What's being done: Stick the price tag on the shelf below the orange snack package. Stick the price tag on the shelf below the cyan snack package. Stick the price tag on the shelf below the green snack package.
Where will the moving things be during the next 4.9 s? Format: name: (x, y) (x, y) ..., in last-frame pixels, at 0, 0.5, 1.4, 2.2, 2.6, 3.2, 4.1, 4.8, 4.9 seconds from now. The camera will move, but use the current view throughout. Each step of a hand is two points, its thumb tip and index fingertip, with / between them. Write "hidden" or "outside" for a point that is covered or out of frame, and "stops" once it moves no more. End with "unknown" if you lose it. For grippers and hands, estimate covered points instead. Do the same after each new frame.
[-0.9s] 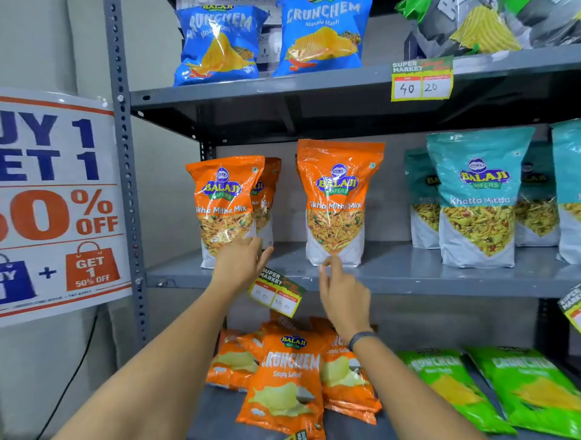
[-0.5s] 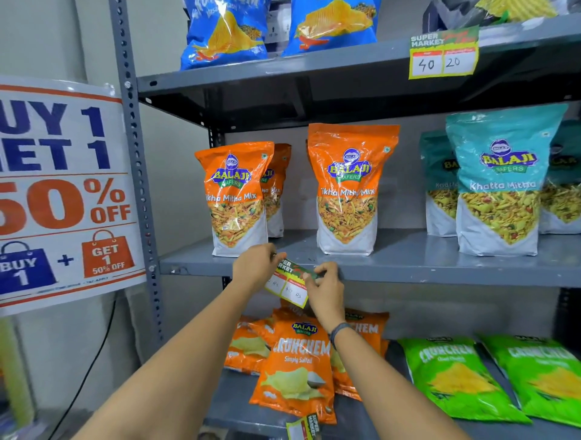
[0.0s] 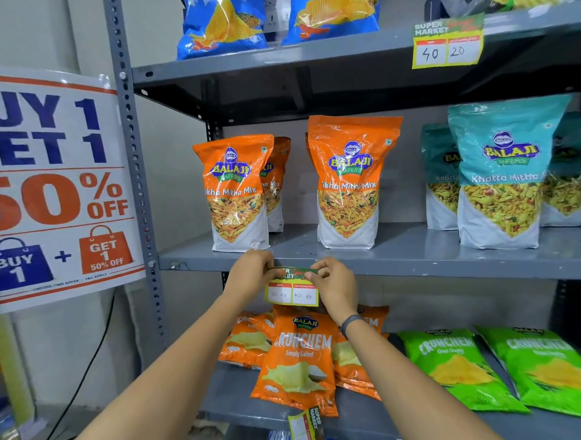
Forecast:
yellow-edged price tag: outside outside outside (567, 287) (562, 306) (557, 286) (548, 285) hidden hidden
left hand: (282, 270)/(267, 274) (282, 260)/(268, 267) (480, 271)/(465, 280) outside outside outside outside outside outside
right hand: (306, 271)/(312, 271) (307, 257)/(315, 266) (535, 243)/(529, 254) outside outside outside outside outside outside

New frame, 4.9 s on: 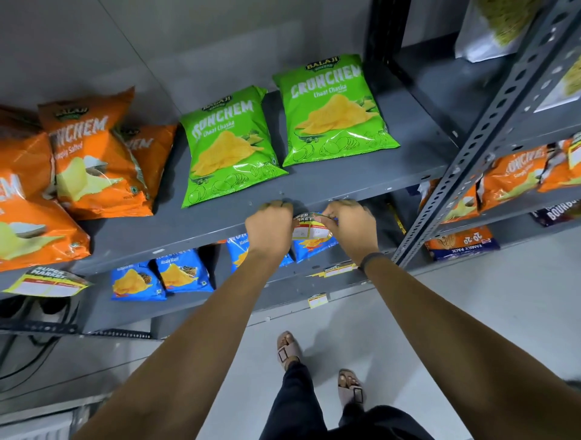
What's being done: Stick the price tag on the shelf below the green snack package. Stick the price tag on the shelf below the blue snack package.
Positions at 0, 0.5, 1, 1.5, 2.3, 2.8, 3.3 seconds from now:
yellow-edged price tag: (45, 283) (45, 283) (45, 283) (48, 287) (51, 294) (61, 294) (51, 289)
left hand: (289, 218)/(282, 215) (293, 214)/(281, 219) (293, 211)/(273, 221) (49, 267)/(46, 275) (47, 277)/(37, 281) (51, 292)/(48, 294) (50, 284)/(39, 295)
right hand: (316, 216)/(328, 220) (319, 209)/(331, 211) (313, 205)/(327, 205) (145, 271)/(150, 284) (81, 282)/(77, 296) (85, 282)/(92, 283) (69, 281)/(79, 283)

